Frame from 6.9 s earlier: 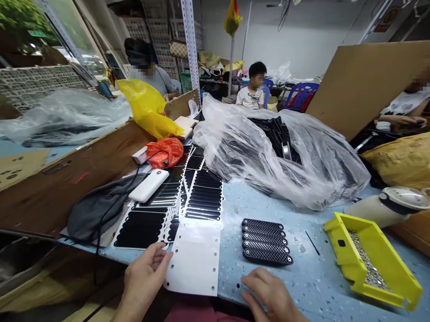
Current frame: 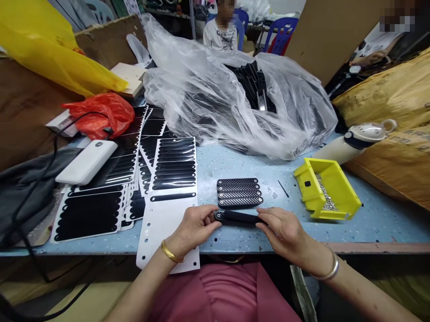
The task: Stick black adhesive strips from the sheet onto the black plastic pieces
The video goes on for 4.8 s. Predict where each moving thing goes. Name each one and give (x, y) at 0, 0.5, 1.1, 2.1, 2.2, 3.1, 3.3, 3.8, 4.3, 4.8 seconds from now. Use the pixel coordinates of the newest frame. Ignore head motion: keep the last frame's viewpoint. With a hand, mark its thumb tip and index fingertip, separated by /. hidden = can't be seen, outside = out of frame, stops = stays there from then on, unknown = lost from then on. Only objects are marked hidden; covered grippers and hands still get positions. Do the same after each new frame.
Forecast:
left hand: (220, 222)/(224, 213) (221, 223)/(222, 214) (220, 221)/(222, 213) (222, 222)/(222, 214) (222, 221)/(222, 215) (222, 221)/(222, 215) (222, 218)/(222, 215) (223, 213)/(223, 215) stops
right hand: (262, 222)/(253, 217) (254, 223)/(247, 220) stops

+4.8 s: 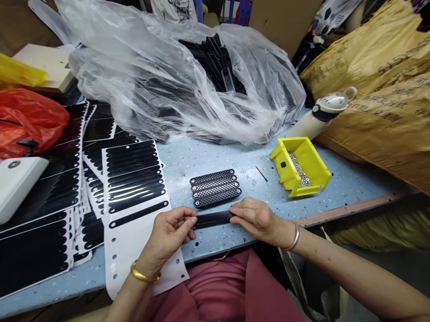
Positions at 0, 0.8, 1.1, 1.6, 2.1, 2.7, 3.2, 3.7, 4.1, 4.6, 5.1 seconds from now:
white backing sheet of black strips: (138, 211) (138, 211) (138, 211) (138, 211) (138, 211) (138, 211) (145, 223) (140, 234) (143, 236) (140, 226) (141, 221)
black adhesive strip: (214, 217) (218, 217) (219, 211) (230, 211) (224, 213) (220, 217) stops
black oblong plastic piece: (214, 220) (218, 219) (219, 213) (230, 213) (224, 215) (220, 219) stops
black adhesive strip: hidden hidden hidden hidden hidden hidden hidden hidden hidden (169, 208) (190, 220)
left hand: (201, 217)/(200, 217) (203, 217)/(199, 219) (200, 218)/(198, 214) (222, 215)/(224, 213) (214, 222)/(223, 216) (101, 246)/(102, 251) (88, 233)/(96, 231) (100, 230)/(98, 233) (115, 236)/(119, 243) (91, 226)/(97, 232) (158, 210)/(166, 227)
right hand: (233, 219)/(227, 213) (237, 211)/(238, 215) (249, 217)/(245, 201) (247, 212)/(238, 203) (257, 211)/(248, 212) (240, 224)/(238, 224) (168, 273)/(169, 268) (140, 240)/(133, 241) (106, 237)/(120, 235) (183, 201)/(191, 202) (230, 211)/(217, 209)

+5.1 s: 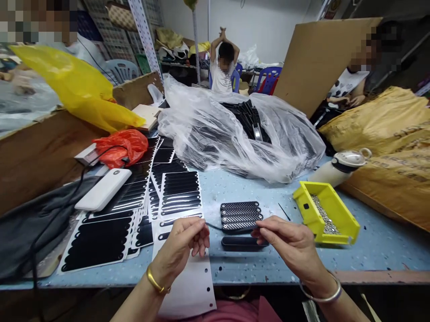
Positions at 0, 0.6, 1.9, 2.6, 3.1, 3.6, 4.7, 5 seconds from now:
black adhesive strip: (232, 230) (246, 222) (257, 212) (251, 218) (240, 218) stops
left hand: (208, 219)/(209, 235) (229, 216)/(223, 221) (229, 221)/(223, 220) (226, 223)/(227, 216) (225, 221)/(228, 216) (225, 221)/(228, 216) (224, 214)/(226, 215) (226, 218)/(227, 215)
right hand: (262, 230)/(254, 225) (286, 229)/(280, 216) (265, 220)/(262, 217) (265, 222)/(262, 218) (255, 219)/(252, 217) (255, 220)/(252, 220) stops

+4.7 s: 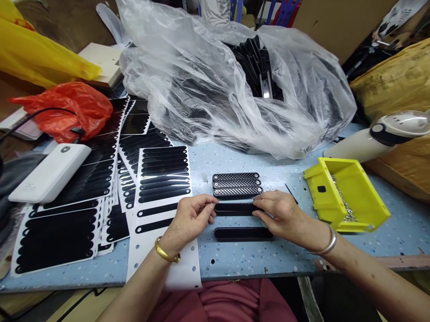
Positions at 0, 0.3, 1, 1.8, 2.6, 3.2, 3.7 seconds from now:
right hand: (255, 210)/(253, 211) (255, 210)/(253, 212) (255, 209)/(251, 211) (255, 210)/(251, 206) (257, 211)/(250, 203) stops

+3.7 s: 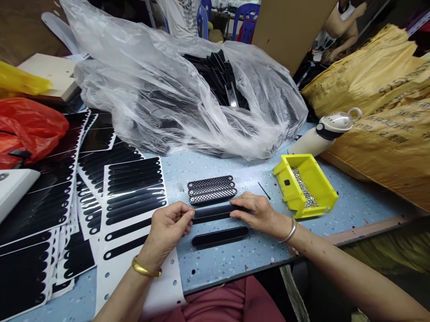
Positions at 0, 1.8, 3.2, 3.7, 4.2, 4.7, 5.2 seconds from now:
white backing sheet of black strips: (136, 241) (136, 241) (141, 245) (133, 265) (137, 262) (133, 270) (129, 257)
right hand: (231, 214)/(227, 205) (239, 209)/(240, 209) (128, 230)/(127, 223) (89, 240)/(116, 233) (106, 228)/(116, 234) (82, 246)/(109, 239) (136, 218)/(145, 218)

